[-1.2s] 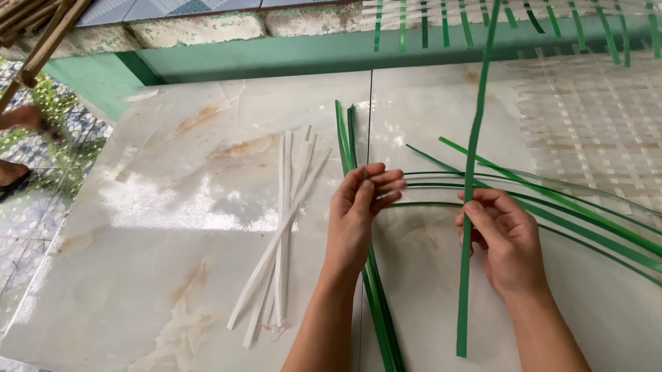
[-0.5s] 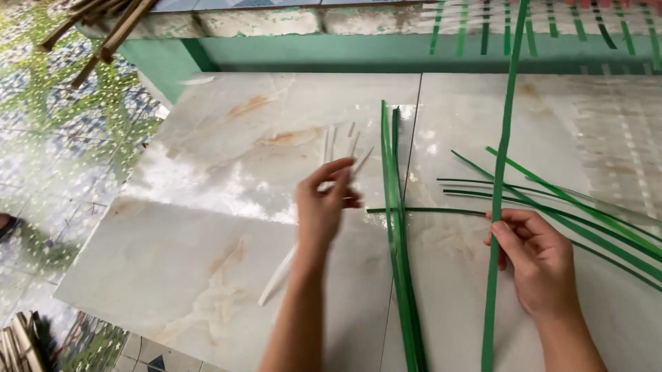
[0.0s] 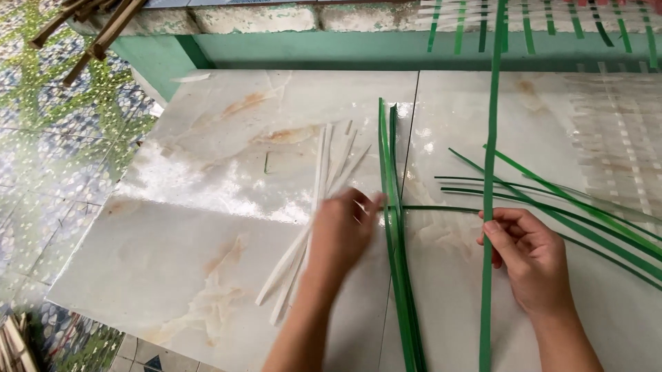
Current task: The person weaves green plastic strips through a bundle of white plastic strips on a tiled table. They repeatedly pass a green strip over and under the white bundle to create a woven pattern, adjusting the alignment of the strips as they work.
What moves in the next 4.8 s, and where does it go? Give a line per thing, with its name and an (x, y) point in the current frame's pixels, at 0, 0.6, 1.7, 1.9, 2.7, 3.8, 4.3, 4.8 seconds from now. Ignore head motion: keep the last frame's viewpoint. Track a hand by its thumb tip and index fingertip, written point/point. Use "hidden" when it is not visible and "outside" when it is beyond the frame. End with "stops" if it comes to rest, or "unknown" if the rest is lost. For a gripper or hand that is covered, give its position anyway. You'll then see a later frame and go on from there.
long green plastic strip: (489, 181) (419, 229) (436, 193) (442, 196) (455, 193) (459, 186) hidden hidden
bundle of green plastic strips: (397, 240) (405, 236) (426, 210) (433, 212) (441, 214) (448, 203) (445, 186) (413, 186)
loose pile of green plastic strips: (574, 209) (574, 209) (574, 209) (574, 209) (574, 209) (574, 209) (574, 209) (659, 246)
left hand: (377, 196)/(367, 208) (406, 224)/(390, 222) (427, 215)/(427, 208) (434, 217)/(432, 207) (442, 218)/(434, 199) (449, 209)/(437, 188) (444, 187)/(435, 169) (414, 186)/(412, 176)
right hand: (489, 225)/(481, 217) (420, 241)/(419, 230) (435, 235)/(432, 217) (444, 234)/(442, 222) (448, 224)/(447, 216) (450, 211)/(451, 211) (449, 198)/(440, 197) (610, 230)/(611, 199)

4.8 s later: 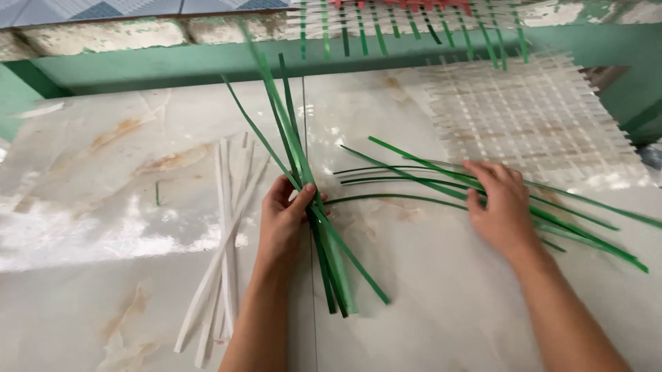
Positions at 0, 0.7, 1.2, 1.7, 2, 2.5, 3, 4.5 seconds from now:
bundle of green plastic strips: (306, 188) (305, 191) (296, 191) (302, 193) (311, 192) (318, 197) (308, 195) (309, 198)
curved green plastic strip: (429, 199) (429, 199) (472, 172) (478, 154) (356, 170) (339, 192) (343, 212) (340, 211)
loose pile of green plastic strips: (491, 194) (490, 197) (466, 191) (466, 191) (466, 191) (466, 191) (466, 191) (465, 198)
left hand: (313, 187)/(310, 178) (312, 188)/(308, 174) (301, 187)/(299, 176) (307, 193)/(310, 187) (321, 194)/(320, 184) (330, 197)/(327, 187) (314, 194)/(313, 187) (315, 196)/(316, 190)
right hand: (467, 189)/(462, 165) (473, 190)/(469, 179) (512, 197)/(511, 194) (476, 176)/(460, 173) (358, 186)/(353, 178) (340, 212)/(338, 206) (343, 219)/(346, 210) (402, 180)/(398, 175)

